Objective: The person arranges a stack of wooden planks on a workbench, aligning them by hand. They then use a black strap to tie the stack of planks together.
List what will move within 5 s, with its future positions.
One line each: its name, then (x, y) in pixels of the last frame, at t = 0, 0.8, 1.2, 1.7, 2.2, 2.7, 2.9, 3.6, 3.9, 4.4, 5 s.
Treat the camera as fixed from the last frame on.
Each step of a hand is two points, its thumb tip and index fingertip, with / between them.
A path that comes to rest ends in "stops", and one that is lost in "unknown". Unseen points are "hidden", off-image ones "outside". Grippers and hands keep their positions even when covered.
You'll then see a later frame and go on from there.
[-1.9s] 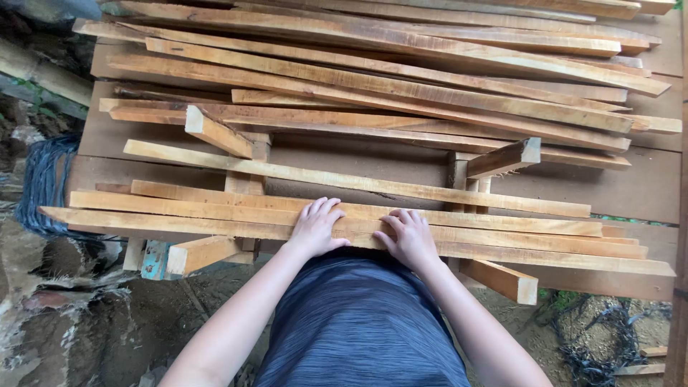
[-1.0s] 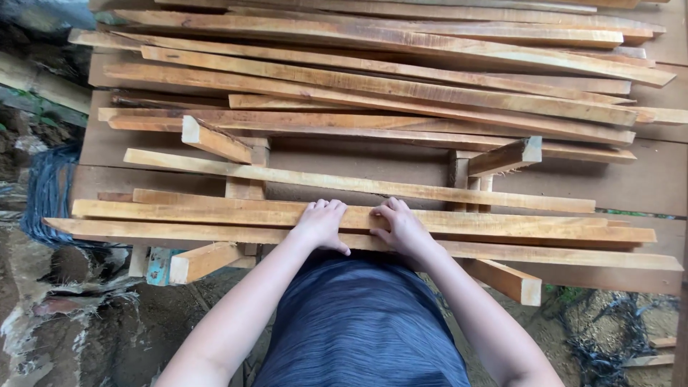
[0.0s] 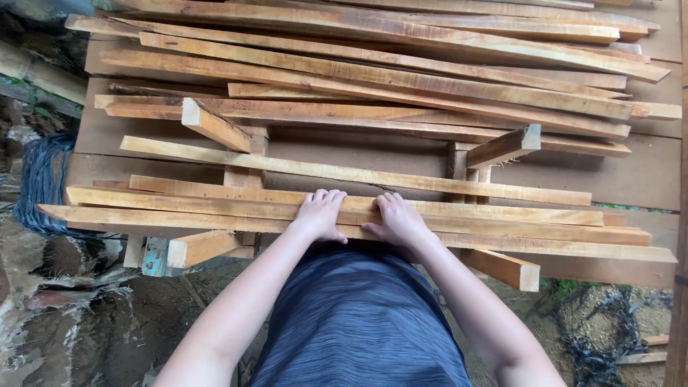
pale yellow wooden plank: (356, 175) (356, 175) (356, 175) (356, 175) (356, 175) (356, 174) (356, 182) (366, 207) stops
left hand: (344, 241)/(342, 194) (345, 244)/(341, 197) (341, 242)/(345, 206) (341, 242)/(343, 206) (351, 220)/(345, 201) (323, 185)/(322, 168) (328, 192)/(327, 176) (337, 224)/(333, 201) (339, 226)/(332, 201) (339, 227)/(335, 193) (338, 230)/(336, 199)
right hand: (366, 227)/(376, 210) (365, 216)/(371, 205) (353, 202)/(372, 207) (341, 200)/(367, 210) (349, 196)/(361, 198) (381, 185)/(384, 170) (388, 194)/(391, 180) (384, 217)/(391, 203) (380, 220)/(390, 205) (373, 213)/(388, 196) (374, 212)/(384, 200)

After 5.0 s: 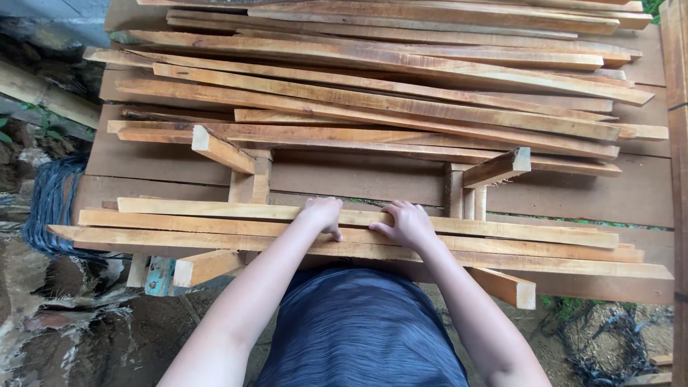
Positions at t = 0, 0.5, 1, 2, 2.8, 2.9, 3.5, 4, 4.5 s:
orange-brown wooden plank: (359, 234) (359, 234) (359, 234) (359, 234) (359, 234) (359, 234) (359, 234) (359, 234) (347, 225)
long wooden plank with pointed end: (359, 249) (359, 249) (359, 249) (359, 249) (359, 249) (359, 249) (359, 249) (359, 249) (348, 239)
left hand: (339, 244)/(337, 213) (339, 242)/(337, 214) (338, 242)/(336, 213) (344, 256)/(348, 209) (343, 261)/(353, 214) (343, 261)/(354, 215) (346, 260)/(354, 216) (350, 252)/(328, 268) (324, 227)/(319, 240)
right hand: (374, 226)/(384, 213) (364, 231)/(374, 214) (366, 230)/(374, 210) (353, 236)/(375, 221) (346, 215)/(372, 224) (347, 217)/(372, 225) (348, 219)/(374, 226) (344, 218)/(367, 224) (422, 250)/(417, 266)

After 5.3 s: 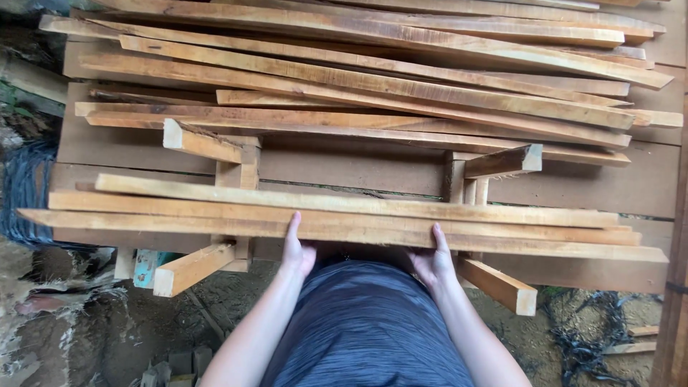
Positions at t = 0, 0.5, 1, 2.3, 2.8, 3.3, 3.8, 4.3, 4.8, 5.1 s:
pale yellow wooden plank: (355, 204) (358, 173) (364, 183) (368, 181) (369, 175) (364, 185) stops
orange-brown wooden plank: (344, 219) (347, 188) (354, 199) (357, 198) (357, 192) (353, 200) stops
long wooden plank with pointed end: (344, 233) (348, 203) (353, 213) (356, 213) (356, 206) (351, 214) stops
stack of wooden planks: (349, 219) (352, 188) (359, 198) (367, 198) (367, 192) (363, 199) stops
left hand: (296, 212)/(301, 214) (294, 176)/(297, 192) (362, 223)/(339, 183) (382, 223)/(403, 179) (372, 217)/(402, 174) (371, 216)/(399, 172) (409, 227)/(405, 173) (443, 223)/(415, 183) (438, 220)/(413, 181) unknown
right hand: (438, 223)/(424, 226) (442, 186)/(421, 202) (405, 202)/(427, 182) (446, 190)/(431, 202) (452, 181)/(434, 201) (400, 197)/(433, 180) (508, 215)/(519, 199) (490, 231)/(518, 199) stops

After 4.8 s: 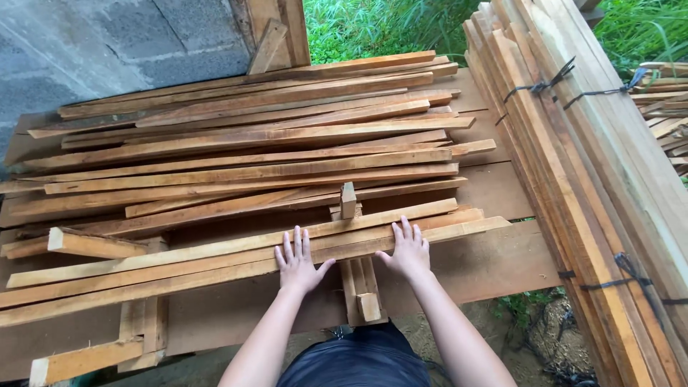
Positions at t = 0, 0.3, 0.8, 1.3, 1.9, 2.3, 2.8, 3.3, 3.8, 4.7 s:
pale yellow wooden plank: (256, 242) (256, 242) (256, 242) (256, 242) (256, 242) (256, 242) (256, 242) (256, 242) (264, 237) (263, 227)
orange-brown wooden plank: (246, 257) (246, 257) (246, 257) (246, 257) (246, 257) (246, 257) (246, 257) (246, 257) (257, 251) (262, 235)
long wooden plank with pointed end: (248, 271) (248, 271) (248, 271) (248, 271) (248, 271) (248, 271) (248, 271) (248, 271) (248, 271) (265, 259)
right hand: (378, 254)/(395, 225) (378, 255)/(396, 226) (380, 259)/(393, 226) (395, 271)/(393, 231) (404, 268)/(396, 238) (404, 266)/(395, 234) (399, 261)/(394, 235) (440, 216)/(448, 202) (427, 223)/(435, 208) (470, 220)/(472, 220)

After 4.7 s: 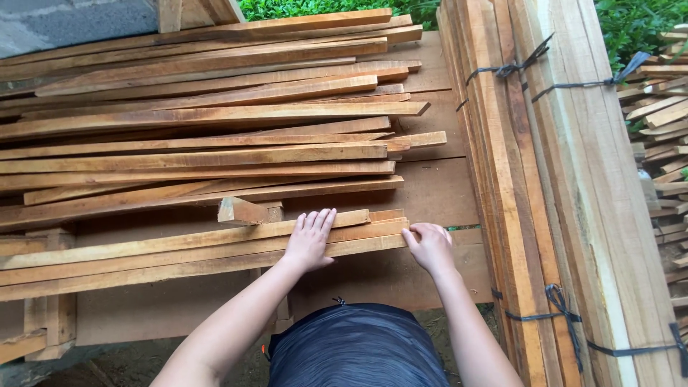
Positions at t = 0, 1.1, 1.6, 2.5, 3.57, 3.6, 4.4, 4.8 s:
long wooden plank with pointed end: (161, 273) (153, 274) (150, 276) (125, 270) stops
right hand: (405, 233)/(410, 230) (383, 240)/(407, 232) (400, 228)/(411, 225) (403, 210)/(411, 208) (373, 204)/(378, 220) (370, 204)/(376, 220) (380, 232)/(390, 216) (365, 253)/(365, 249)

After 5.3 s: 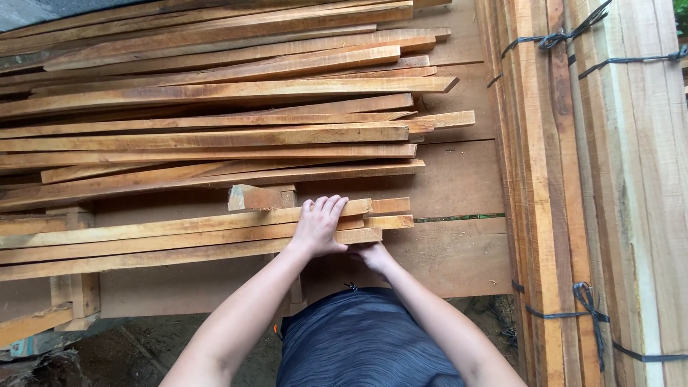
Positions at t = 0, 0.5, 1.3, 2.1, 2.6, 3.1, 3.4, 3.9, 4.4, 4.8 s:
long wooden plank with pointed end: (140, 259) (141, 260) (161, 260) (155, 264) (142, 259) (142, 256) (139, 257) (145, 256) stops
right hand: (350, 250)/(356, 238) (368, 247)/(366, 238) (408, 242)/(406, 232) (399, 181)/(408, 176) (440, 181)/(405, 183) (423, 182)/(395, 195) (407, 179)/(387, 189) (397, 198)/(386, 202) (410, 186)/(388, 198) (403, 193)/(399, 206)

